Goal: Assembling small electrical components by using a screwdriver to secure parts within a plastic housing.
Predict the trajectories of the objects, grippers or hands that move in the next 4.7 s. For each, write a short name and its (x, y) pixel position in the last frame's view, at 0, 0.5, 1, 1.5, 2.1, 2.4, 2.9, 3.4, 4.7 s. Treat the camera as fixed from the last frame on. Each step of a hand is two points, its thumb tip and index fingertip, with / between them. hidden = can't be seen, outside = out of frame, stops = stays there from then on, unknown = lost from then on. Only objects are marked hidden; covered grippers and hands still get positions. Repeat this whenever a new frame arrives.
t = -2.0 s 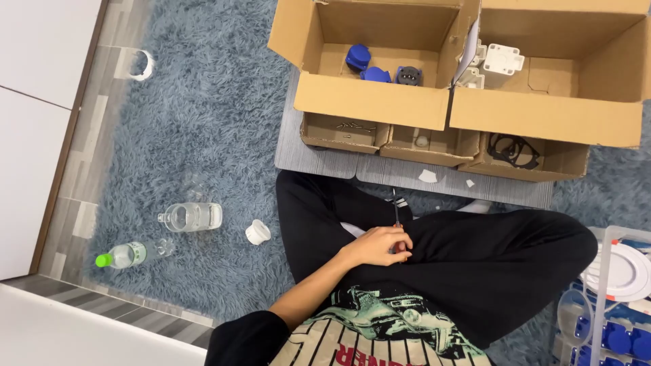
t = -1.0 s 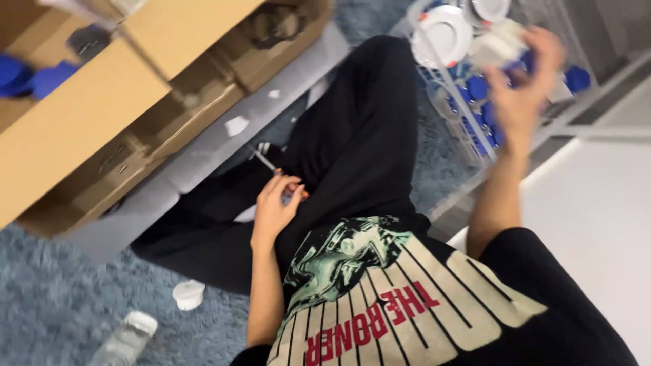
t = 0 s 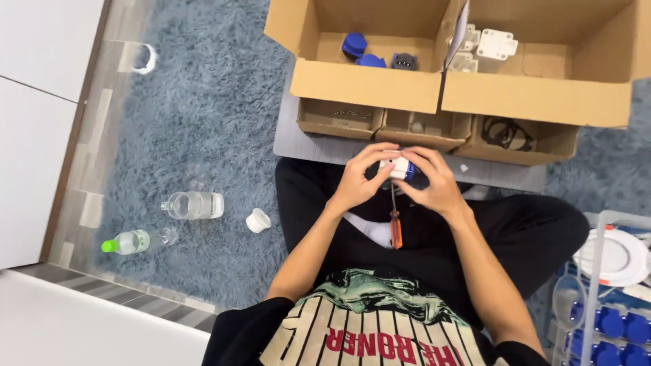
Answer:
orange-handled screwdriver: (395, 219) (395, 219) (395, 219) (395, 219) (395, 219) (395, 219) (395, 219) (395, 219) (389, 205)
white socket housing with blue cap: (398, 168) (385, 163) (385, 162) (386, 163) (387, 164) (389, 167) (390, 167) (388, 165) (384, 161)
small round grey grommet: hidden (380, 157) (379, 158) (378, 161) (389, 146) (395, 138) (406, 123) (402, 114) (402, 114)
left hand: (391, 165)/(398, 154) (392, 162)/(376, 160) (387, 162)/(380, 154) (383, 161)/(382, 154) (376, 165)/(392, 159) (391, 159)/(392, 152) (411, 131)/(410, 127) (400, 172)/(403, 153) (396, 172)/(397, 151)
right hand: (396, 178)/(401, 152) (384, 175)/(390, 149) (385, 175)/(390, 150) (387, 174)/(391, 150) (386, 175)/(391, 151) (385, 175)/(391, 151) (384, 175)/(393, 152) (389, 175)/(395, 150) (390, 230)/(385, 219)

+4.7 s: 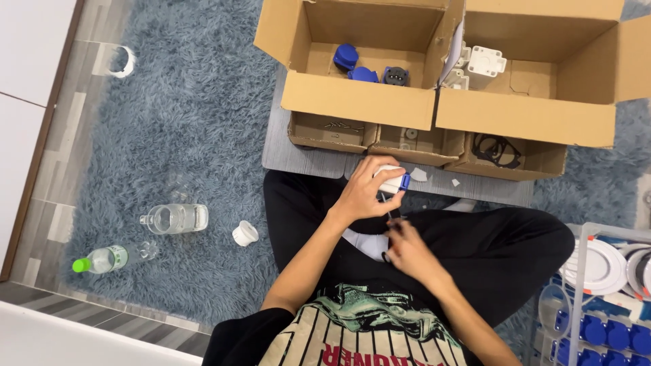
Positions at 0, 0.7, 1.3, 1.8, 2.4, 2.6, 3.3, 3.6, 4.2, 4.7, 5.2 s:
orange-handled screwdriver: (393, 224) (484, 218) (477, 211) (476, 211) (474, 212) stops
right hand: (393, 249)/(388, 238) (526, 230)/(525, 222) (520, 221)/(519, 215) (522, 219)/(520, 214) (500, 227)/(504, 215) (498, 229)/(501, 214) (505, 214)/(495, 210) (501, 222)/(504, 214) (501, 225)/(506, 214) (501, 221)/(500, 210) (502, 216)/(497, 209)

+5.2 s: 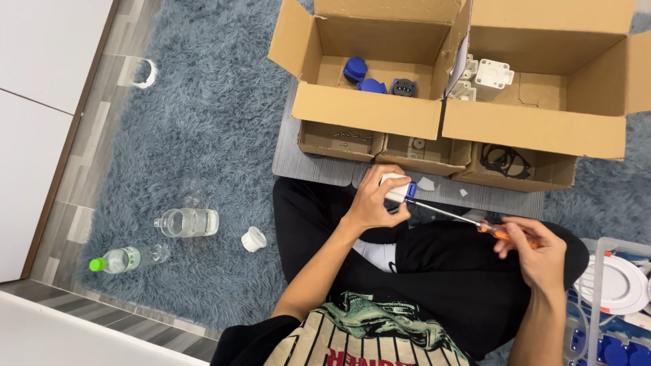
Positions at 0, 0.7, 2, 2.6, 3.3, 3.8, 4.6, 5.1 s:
orange-handled screwdriver: (481, 225) (482, 222) (483, 222) (484, 223) (485, 223) (491, 225) (494, 219) (493, 219)
left hand: (402, 204)/(408, 180) (403, 204)/(408, 178) (404, 203)/(408, 178) (405, 202)/(408, 178) (406, 202)/(408, 178) (409, 199)/(416, 194) (407, 202)/(408, 174) (405, 207)/(412, 181)
right hand: (511, 227)/(506, 219) (507, 239)/(513, 224) (506, 242)/(514, 236) (505, 241)/(511, 230) (508, 237)/(510, 227) (516, 239)/(517, 228) (520, 239)/(520, 223) (528, 232)/(526, 224)

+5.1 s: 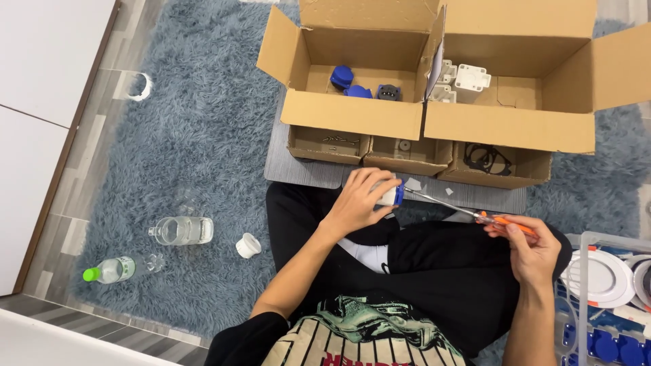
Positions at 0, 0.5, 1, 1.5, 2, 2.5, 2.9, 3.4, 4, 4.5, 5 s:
orange-handled screwdriver: (478, 216) (476, 220) (475, 219) (476, 220) (473, 218) (474, 218) (473, 218) (473, 222) (472, 222) stops
left hand: (393, 206)/(398, 180) (401, 208)/(399, 196) (399, 203)/(398, 196) (400, 203)/(399, 196) (398, 203)/(399, 193) (398, 203)/(399, 194) (398, 203)/(399, 194) (397, 203)/(398, 194) (391, 206)/(395, 195) stops
right hand: (512, 226)/(509, 219) (506, 229)/(504, 220) (507, 229)/(503, 221) (506, 223)/(497, 219) (495, 237)/(498, 222) (497, 233)/(502, 222) (499, 223)/(497, 217) (500, 225)/(498, 215) (503, 230)/(506, 222) (500, 231)/(500, 222) (500, 229)/(496, 224)

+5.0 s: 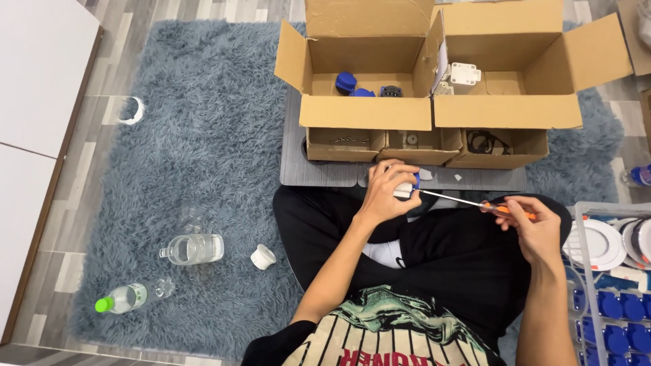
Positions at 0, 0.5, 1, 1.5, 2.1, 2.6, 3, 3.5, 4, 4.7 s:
orange-handled screwdriver: (483, 205) (485, 208) (488, 205) (493, 200) (488, 196) (485, 199) (485, 204) (497, 203) stops
left hand: (416, 193)/(414, 185) (415, 193)/(416, 184) (417, 193)/(419, 185) (417, 192)/(417, 189) (416, 193)/(416, 189) (416, 195)/(416, 192) (417, 197)/(414, 194) (417, 186)/(421, 182) (371, 141)/(365, 144) (423, 191)/(421, 164)
right hand: (512, 204)/(508, 201) (518, 204)/(509, 204) (520, 204)/(513, 200) (517, 211)/(521, 194) (512, 206)/(513, 192) (505, 209)/(509, 196) (510, 207)/(509, 201) (523, 209)/(522, 203) (532, 208)/(529, 202) (529, 217)/(526, 206)

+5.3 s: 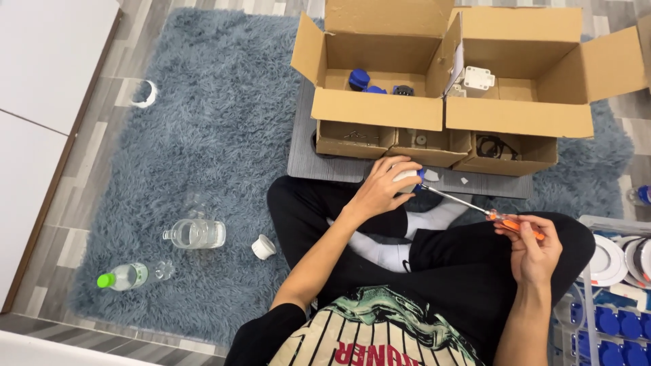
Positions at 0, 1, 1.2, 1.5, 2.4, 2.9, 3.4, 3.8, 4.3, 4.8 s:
orange-handled screwdriver: (489, 213) (483, 205) (484, 207) (503, 210) (518, 229) (501, 227) (491, 203) (484, 200) stops
left hand: (410, 195)/(418, 180) (420, 188)/(420, 178) (421, 188)/(421, 178) (426, 217)/(424, 218) (430, 267)/(415, 239) (438, 263)/(436, 248) (424, 187)/(424, 168) (421, 185)/(421, 173) stops
right hand: (525, 225)/(524, 220) (519, 211)/(517, 207) (519, 211)/(517, 207) (537, 220)/(533, 216) (539, 235)/(530, 230) (532, 237)/(522, 229) (526, 214)/(530, 206) (519, 206)/(521, 200) (520, 203)/(520, 198) (522, 201)/(520, 197)

